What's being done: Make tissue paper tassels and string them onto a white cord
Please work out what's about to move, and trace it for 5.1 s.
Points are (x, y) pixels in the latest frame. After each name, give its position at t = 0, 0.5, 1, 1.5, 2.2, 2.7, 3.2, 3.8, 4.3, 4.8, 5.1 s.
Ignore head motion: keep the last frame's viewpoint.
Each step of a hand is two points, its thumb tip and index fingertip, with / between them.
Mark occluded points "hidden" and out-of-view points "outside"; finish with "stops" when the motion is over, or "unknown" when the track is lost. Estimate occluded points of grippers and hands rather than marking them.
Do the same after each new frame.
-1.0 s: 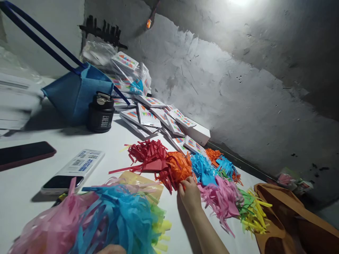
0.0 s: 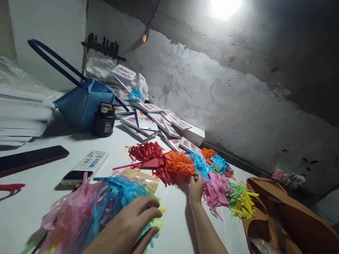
orange fringed tissue sheet: (184, 171) (186, 171) (186, 171) (217, 178) (231, 249) outside outside outside outside outside outside
stack of orange fringed tissue: (179, 163) (177, 162) (178, 165) (179, 152) (183, 176) stops
left hand: (155, 229)/(163, 221) (187, 172)/(185, 168) (188, 169)/(187, 166) (178, 133)/(176, 132) (232, 253)/(241, 241) outside outside outside outside outside outside
right hand: (192, 172)/(193, 172) (192, 168)/(190, 167) (192, 167)/(192, 166) (238, 186)/(238, 186) (243, 251)/(240, 230) outside outside outside outside unknown

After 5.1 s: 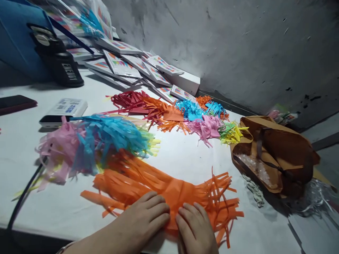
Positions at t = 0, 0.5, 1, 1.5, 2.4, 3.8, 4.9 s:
orange fringed tissue sheet: (174, 200) (176, 204) (176, 208) (171, 207) (171, 207) (172, 209) (173, 209)
left hand: (167, 221)/(170, 226) (164, 184)/(164, 193) (166, 182)/(165, 189) (165, 185)/(171, 181) (158, 192)/(159, 200) (161, 198)/(160, 203) (166, 205)/(162, 207)
right hand: (185, 222)/(176, 218) (192, 189)/(190, 196) (202, 211)/(203, 215) (181, 204)/(175, 213) (188, 197)/(183, 205) (187, 212)/(182, 214) (187, 217)/(179, 217)

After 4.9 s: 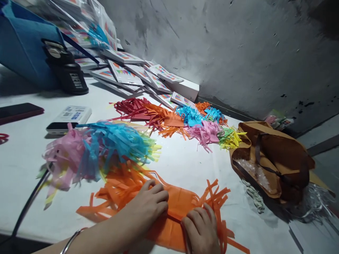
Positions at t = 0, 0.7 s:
left hand: (168, 211)/(164, 214) (175, 207)/(167, 213)
right hand: (188, 223)/(181, 224) (182, 217)/(175, 214)

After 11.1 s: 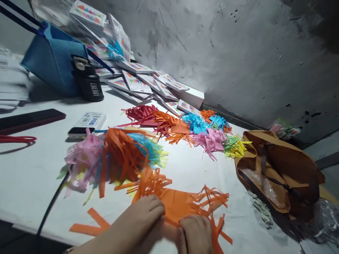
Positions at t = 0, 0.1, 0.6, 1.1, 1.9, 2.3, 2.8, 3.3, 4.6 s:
orange fringed tissue sheet: (174, 206) (173, 205) (171, 201) (172, 212) (171, 217) (171, 216) (171, 225) stops
left hand: (156, 210)/(162, 219) (153, 200)/(162, 206) (157, 188)/(162, 191) (169, 215)/(165, 218) (162, 201)/(158, 211) (164, 207)/(166, 209) (164, 217)/(158, 225) (164, 215)/(163, 221) (170, 221)/(164, 226)
right hand: (184, 226)/(178, 228) (186, 212)/(181, 220) (186, 203)/(182, 196) (176, 222)/(171, 221) (190, 215)/(186, 218) (180, 221)/(172, 224) (185, 230)/(178, 232) (184, 224)/(178, 224) (185, 226)/(178, 226)

